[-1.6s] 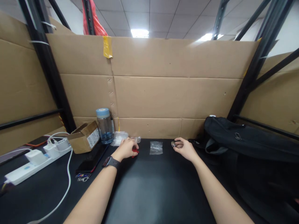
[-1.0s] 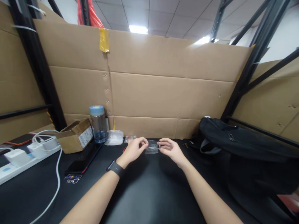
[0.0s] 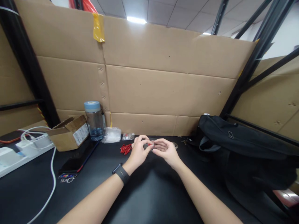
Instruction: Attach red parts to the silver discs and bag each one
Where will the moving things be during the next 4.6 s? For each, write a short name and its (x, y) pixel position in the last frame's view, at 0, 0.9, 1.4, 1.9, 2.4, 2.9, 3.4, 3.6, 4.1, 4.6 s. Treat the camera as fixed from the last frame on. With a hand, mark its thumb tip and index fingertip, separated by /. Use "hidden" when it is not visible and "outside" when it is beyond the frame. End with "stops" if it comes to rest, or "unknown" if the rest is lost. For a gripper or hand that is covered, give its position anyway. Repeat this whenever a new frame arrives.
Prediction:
silver disc: (153, 146) (161, 160) (158, 167) stops
silver disc: hidden hidden hidden (173, 146) (171, 142) (152, 144) (151, 144) (151, 144) (153, 147) (149, 155)
small red part: (151, 145) (157, 157) (160, 165) (160, 165) (160, 165) (160, 165) (160, 165) (160, 165) (160, 165) hidden
small red part: hidden hidden hidden hidden (144, 142) (151, 143) (150, 143) (150, 143) (152, 146) (150, 154)
left hand: (152, 145)/(153, 146) (127, 132)/(127, 133) (131, 143)/(129, 145) (136, 145)/(136, 147) (145, 145)/(145, 142) (151, 143)/(151, 144) (150, 143)/(150, 144) (150, 143)/(150, 145) (151, 145)/(151, 147) (138, 136)/(141, 134)
right hand: (154, 152)/(155, 143) (160, 155)/(161, 157) (163, 152)/(162, 152) (175, 149)/(171, 141) (173, 144)/(171, 138) (153, 148)/(153, 141) (152, 149)/(154, 142) (152, 150)/(154, 143) (155, 146)/(153, 147) (151, 155)/(153, 157)

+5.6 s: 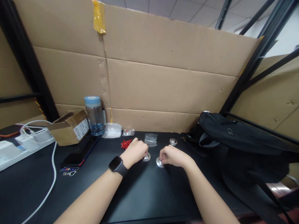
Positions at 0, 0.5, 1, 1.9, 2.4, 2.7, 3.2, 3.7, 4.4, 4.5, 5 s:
silver disc: (160, 162) (161, 136) (155, 139) (154, 142) (158, 146) (161, 150) (159, 149) (159, 149) (158, 148) (157, 148) (155, 144)
silver disc: (147, 157) (150, 144) (152, 139) (153, 142) (158, 146) (161, 151) (158, 150) (159, 149) (157, 149) (157, 148) (154, 144)
small red part: hidden hidden (156, 140) (156, 142) (161, 144) hidden hidden hidden hidden hidden hidden
small red part: (149, 152) (150, 145) (150, 138) hidden hidden hidden hidden hidden hidden hidden hidden
small clear plastic bag: (150, 139) (150, 139) (150, 139) (150, 139) (150, 139) (152, 143) (152, 144) (153, 144) (154, 145) (154, 145) (158, 150)
left hand: (146, 153)/(145, 155) (148, 141)/(148, 144) (150, 137)/(150, 139) (152, 141)/(152, 143) (150, 152)/(154, 150) (158, 162)/(161, 157) (156, 166)/(160, 159) (157, 168)/(161, 160) (155, 165)/(161, 158) (155, 165)/(161, 159) (149, 152)/(153, 146)
right hand: (164, 163)/(161, 163) (163, 137)/(162, 139) (156, 139)/(156, 140) (154, 148)/(154, 137) (158, 150)/(157, 144) (161, 154)/(160, 150) (158, 154)/(158, 149) (158, 154)/(159, 149) (158, 150)/(157, 145) (156, 149)/(157, 145) (163, 142)/(159, 142)

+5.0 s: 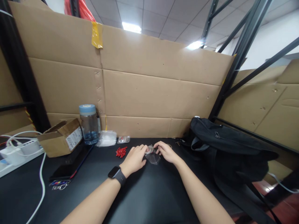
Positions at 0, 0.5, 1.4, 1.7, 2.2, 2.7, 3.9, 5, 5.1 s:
silver disc: (149, 150) (150, 149) (148, 152) (146, 154) (146, 156) (139, 142) stops
silver disc: (149, 151) (149, 150) (147, 152) (146, 154) (145, 156) (140, 142) hidden hidden hidden
small clear plastic bag: (152, 156) (150, 148) (148, 151) (146, 154) (146, 156) (139, 142) stops
small clear plastic bag: hidden hidden hidden hidden hidden (107, 138) (149, 154) (146, 157) (146, 157)
left hand: (145, 159)/(148, 153) (146, 150)/(145, 153) (145, 147)/(146, 148) (144, 146)/(143, 147) (143, 155)/(144, 156) (107, 145)/(109, 139) (142, 155)/(146, 152) (125, 146)/(125, 148) (127, 144)/(126, 145)
right hand: (158, 148)/(154, 148) (155, 149)/(156, 153) (152, 153)/(147, 150) (149, 157)/(148, 150) (149, 156)/(147, 153) (142, 144)/(141, 143) (168, 149)/(166, 146) (167, 150)/(165, 144) (167, 150)/(165, 144)

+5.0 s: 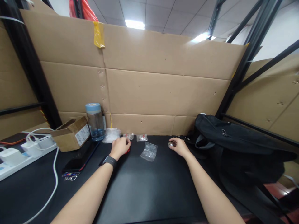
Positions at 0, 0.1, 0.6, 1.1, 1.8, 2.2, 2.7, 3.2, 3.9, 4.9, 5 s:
silver disc: (171, 145) (172, 145) (168, 141) (152, 142) (153, 144) (151, 145) (150, 146) (152, 148) (146, 168) stops
small red part: hidden hidden (147, 141) (151, 143) (152, 145) (150, 145) (150, 146) (149, 153) (148, 165) (147, 169) (147, 169)
left hand: (129, 142)/(129, 144) (130, 140)/(130, 142) (146, 141)/(146, 141) (151, 143)/(151, 144) (151, 144)/(151, 146) (150, 145)/(150, 147) (149, 146)/(149, 148) (150, 149)/(150, 148) (128, 147)/(127, 147) (132, 144)/(132, 146) (134, 142)/(134, 144)
right hand: (171, 147)/(169, 142) (171, 147)/(169, 141) (167, 143)/(167, 137) (153, 149)/(155, 140) (155, 147)/(155, 140) (153, 150)/(154, 142) (152, 148)/(152, 145) (154, 148)/(153, 150) (149, 161)/(149, 163) (168, 145)/(167, 141) (171, 146)/(170, 142)

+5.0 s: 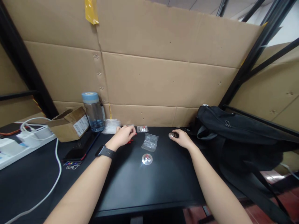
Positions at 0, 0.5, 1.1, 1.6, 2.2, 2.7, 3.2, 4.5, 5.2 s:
silver disc: (147, 159) (147, 159) (147, 159) (147, 159) (147, 159) (148, 159) (149, 150) (151, 138) (157, 145)
silver disc: (171, 135) (171, 135) (154, 134) (151, 136) (154, 138) (161, 158) (156, 151) (153, 138) (158, 145)
small red part: hidden (143, 134) (152, 134) (150, 136) (153, 138) hidden hidden (155, 139) (158, 143)
left hand: (134, 133)/(134, 135) (143, 135)/(143, 136) (151, 134)/(152, 135) (150, 136)/(151, 137) (150, 137)/(150, 139) (148, 155)/(150, 158) (148, 147)/(150, 150) (147, 141)/(151, 142) (151, 147)/(151, 143)
right hand: (172, 137)/(171, 133) (172, 137)/(170, 133) (154, 141)/(154, 129) (152, 143)/(152, 131) (157, 137)/(156, 142) (163, 156)/(160, 154) (160, 150)/(159, 151) (154, 144)/(153, 135) (157, 151)/(156, 147)

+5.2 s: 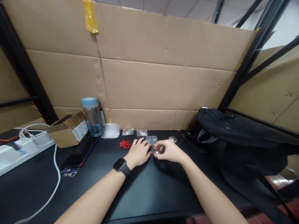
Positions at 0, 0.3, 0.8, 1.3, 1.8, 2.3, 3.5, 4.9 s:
right hand: (157, 156)/(156, 152) (156, 156)/(157, 152) (154, 157)/(157, 154) (154, 154)/(155, 150) (154, 154)/(153, 146) (162, 157)/(155, 149) (160, 157)/(158, 155) (156, 153)/(156, 150)

